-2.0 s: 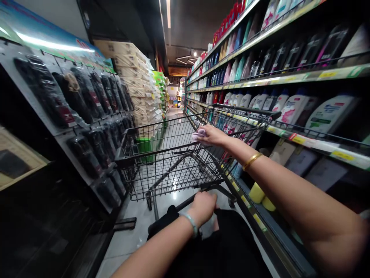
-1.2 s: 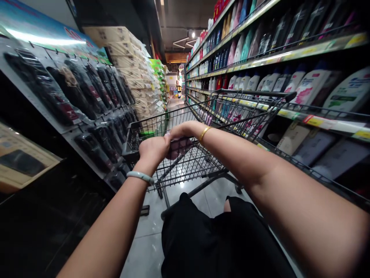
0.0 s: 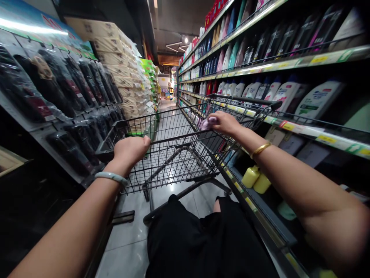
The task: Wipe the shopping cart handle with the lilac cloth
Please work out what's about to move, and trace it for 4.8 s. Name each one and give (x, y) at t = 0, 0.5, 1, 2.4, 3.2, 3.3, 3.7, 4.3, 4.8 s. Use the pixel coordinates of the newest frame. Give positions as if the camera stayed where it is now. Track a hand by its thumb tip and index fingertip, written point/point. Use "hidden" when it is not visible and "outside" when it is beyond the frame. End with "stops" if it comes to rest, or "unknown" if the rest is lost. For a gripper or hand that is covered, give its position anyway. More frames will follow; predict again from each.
lilac cloth: (208, 124) (196, 144) (221, 139) (226, 143) (208, 142) (210, 141) (202, 141) (199, 148) (202, 155)
black wire shopping cart: (176, 151) (175, 150) hidden (191, 141) (186, 137) (186, 137) (184, 140) (181, 141) (184, 142)
right hand: (211, 126)/(208, 122) (198, 151)/(195, 147) (220, 143)/(218, 139) (223, 149)/(223, 147) (208, 150)/(206, 146) (209, 148)/(207, 144) (198, 150)/(195, 145) (199, 155)/(197, 150) (199, 155)/(202, 153)

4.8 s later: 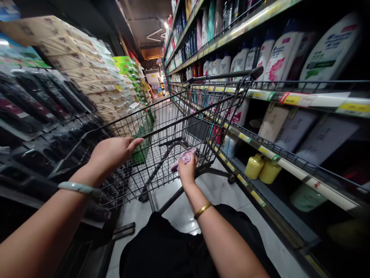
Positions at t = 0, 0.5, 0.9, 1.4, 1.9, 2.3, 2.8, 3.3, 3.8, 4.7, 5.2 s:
lilac cloth: (184, 159) (175, 168) (162, 164) (147, 176) (139, 193) (145, 194) (157, 175) (156, 166) (146, 126) (130, 133) (193, 116)
black wire shopping cart: (159, 147) (159, 146) (156, 147) (147, 153) (142, 158) (141, 158) (141, 150) (137, 150) (130, 157) (123, 160) (125, 162)
left hand: (141, 141)/(132, 148) (136, 143)/(132, 154) (139, 143)/(133, 156) (136, 145)/(130, 154) (134, 145)/(131, 154) (133, 146)/(130, 154) (129, 145)/(124, 154) (115, 149)/(110, 159) (102, 155)/(99, 167) (117, 138)/(124, 140) (135, 140)/(138, 150)
right hand: (181, 160)/(183, 156) (173, 167)/(175, 161) (162, 172)/(157, 168) (148, 180)/(142, 181) (137, 199)/(137, 199) (147, 197)/(144, 197) (159, 179)/(159, 178) (160, 164)/(160, 165) (146, 132)/(143, 128) (129, 135)/(135, 133) (190, 118)/(194, 116)

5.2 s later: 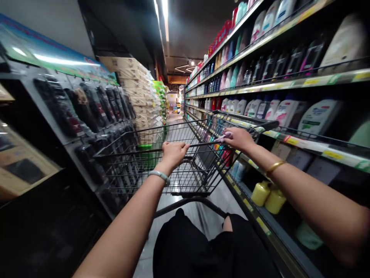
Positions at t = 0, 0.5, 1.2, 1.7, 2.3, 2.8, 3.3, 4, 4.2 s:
lilac cloth: (224, 137) (224, 140) (220, 139) (213, 152) (200, 170) (191, 182) (198, 174) (240, 145) (206, 166)
black wire shopping cart: (176, 158) (180, 159) (187, 154) (187, 148) (195, 150) (192, 152) (193, 150) (198, 151) (197, 151)
left hand: (188, 145)/(184, 152) (187, 144)/(184, 151) (187, 138)/(183, 146) (209, 136)/(202, 144) (206, 134)/(201, 143) (206, 135)/(201, 143) (206, 134)/(201, 144) (201, 135)/(197, 145) (200, 135)/(196, 144)
right hand: (223, 138)/(224, 137) (224, 142)/(225, 140) (219, 141)/(219, 137) (207, 160)/(203, 159) (196, 174)/(193, 175) (188, 189)/(187, 188) (196, 178)/(194, 178) (233, 154)/(230, 153) (204, 169)/(204, 172)

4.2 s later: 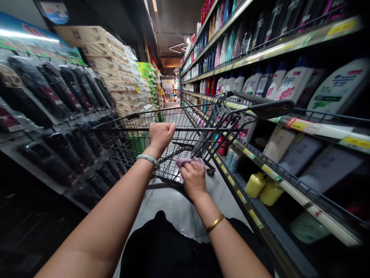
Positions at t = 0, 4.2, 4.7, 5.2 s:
lilac cloth: (186, 163) (186, 147) (186, 146) (192, 151)
black wire shopping cart: (171, 145) hidden (191, 144) (182, 143)
right hand: (183, 167)/(182, 170) (184, 151)/(186, 149) (184, 150)/(186, 149) unknown

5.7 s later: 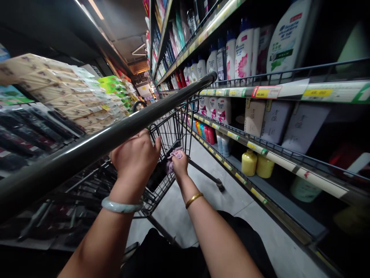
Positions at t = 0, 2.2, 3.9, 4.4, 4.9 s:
lilac cloth: (174, 159) (189, 159) (148, 193) (183, 143) (180, 127)
black wire shopping cart: (139, 158) (149, 162) (141, 158) (144, 158) (146, 156)
left hand: (160, 136)/(146, 134) (152, 141)/(145, 141) (148, 140)/(143, 138) (146, 140)/(139, 136) (143, 141)/(135, 142)
right hand: (172, 150)/(175, 152) (186, 153)/(191, 152) (144, 188)/(150, 186) (186, 141)/(192, 137) (179, 134)/(173, 129)

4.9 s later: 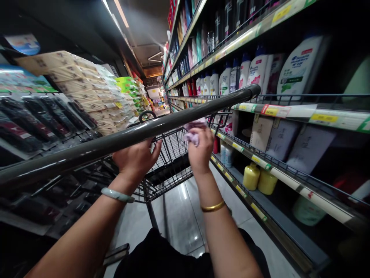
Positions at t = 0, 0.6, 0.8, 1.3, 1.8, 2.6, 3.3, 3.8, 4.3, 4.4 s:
lilac cloth: (194, 132) (198, 134) (193, 138) (143, 145) (135, 120) (152, 106) (122, 118) (134, 116) (71, 134) (56, 123)
black wire shopping cart: (159, 154) (157, 156) (154, 157) (139, 158) (133, 160) (92, 197) (82, 200) (78, 195) (63, 198) (33, 213)
left hand: (159, 140)/(150, 141) (146, 143)/(135, 145) (148, 142)/(137, 145) (151, 142)/(148, 144) (144, 146)/(146, 142) (85, 127)/(97, 144) (24, 147)/(58, 155) outside/(6, 177) outside outside/(18, 149)
right hand: (192, 138)/(187, 133) (198, 140)/(195, 136) (191, 136)/(188, 130) (153, 150)/(143, 147) (130, 122)/(127, 122) (143, 119)/(155, 118) (114, 120)/(131, 120) (128, 127)/(138, 122) (64, 140)/(70, 134) (21, 132)/(34, 123)

